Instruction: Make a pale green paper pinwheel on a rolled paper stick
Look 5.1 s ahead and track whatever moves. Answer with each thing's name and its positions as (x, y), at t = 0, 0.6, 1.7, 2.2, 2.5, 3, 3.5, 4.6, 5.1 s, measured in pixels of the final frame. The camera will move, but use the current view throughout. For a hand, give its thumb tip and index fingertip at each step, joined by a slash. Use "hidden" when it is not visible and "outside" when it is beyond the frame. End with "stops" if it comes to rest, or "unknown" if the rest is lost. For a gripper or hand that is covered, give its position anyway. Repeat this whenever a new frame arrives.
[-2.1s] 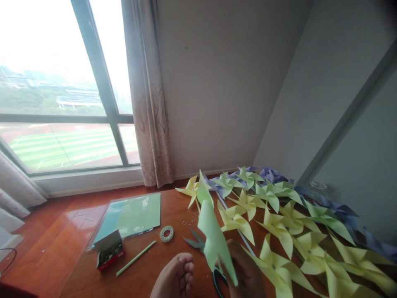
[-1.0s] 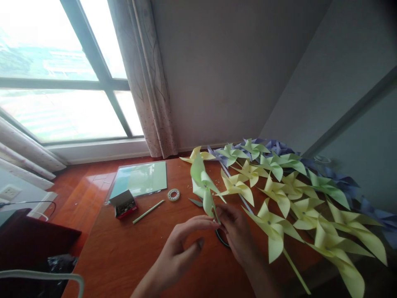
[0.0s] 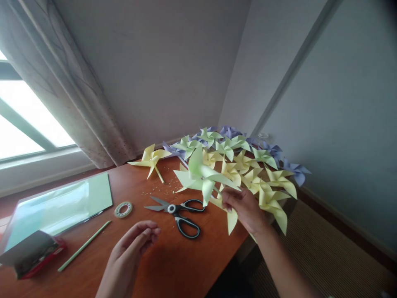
pale green paper pinwheel on a stick: (203, 176) (175, 222) (266, 167) (268, 169) (272, 175) stops
pale green square paper sheet: (87, 197) (87, 197) (87, 197) (87, 197) (87, 197) (87, 197) (87, 197) (91, 197) (110, 179)
left hand: (152, 230)/(154, 229) (139, 224)/(160, 218) (145, 226)/(171, 223) (151, 225)/(171, 224) (154, 227)/(170, 225) (162, 231)/(168, 230) (150, 228)/(156, 228) (97, 200)/(98, 202) (98, 192)/(101, 191)
right hand: (222, 194)/(221, 196) (204, 226)/(203, 230) (282, 181)/(278, 179) (291, 179)/(287, 178) (275, 185)/(271, 181) (176, 219)/(168, 220) (163, 227)/(156, 232) (164, 230)/(155, 233) (166, 226)/(158, 228)

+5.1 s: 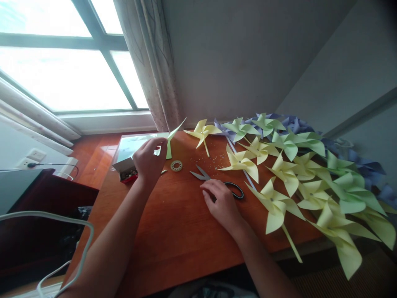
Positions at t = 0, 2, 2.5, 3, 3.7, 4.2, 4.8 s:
pale green square paper sheet: (170, 136) (196, 199) (197, 198) (196, 196) (214, 195) (212, 206) (206, 212)
left hand: (165, 141)/(166, 142) (190, 227)/(195, 229) (191, 228)/(195, 230) (191, 226)/(196, 227) (173, 214)/(178, 205) (173, 213)/(179, 208) (174, 220)/(182, 210)

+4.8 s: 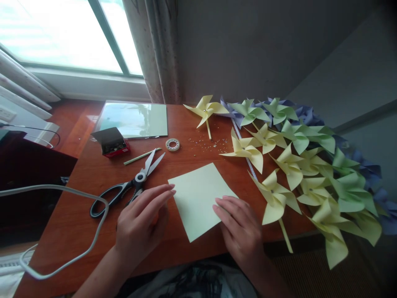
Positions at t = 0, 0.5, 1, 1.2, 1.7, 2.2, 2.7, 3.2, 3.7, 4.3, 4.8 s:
pale green square paper sheet: (202, 199) (203, 199) (201, 200) (201, 200) (198, 195) (199, 195) (195, 201) (193, 205) (203, 208) (209, 210) (207, 210)
left hand: (164, 204)/(176, 195) (185, 222)/(198, 217) (184, 222)/(193, 215) (185, 218)/(194, 204) (200, 236)/(212, 216) (213, 238)/(214, 210) (217, 237)/(213, 206) (217, 238)/(211, 207) (212, 235)/(212, 209) (203, 200)/(204, 204) (201, 200)/(202, 202)
right hand: (225, 214)/(213, 208) (226, 220)/(214, 214) (211, 222)/(206, 223) (213, 210)/(208, 205) (215, 197)/(211, 195) (215, 191)/(211, 185) (211, 191)/(198, 180) (202, 189)/(192, 183) (208, 192)/(206, 195) (211, 197)/(211, 200) (209, 194)/(210, 197)

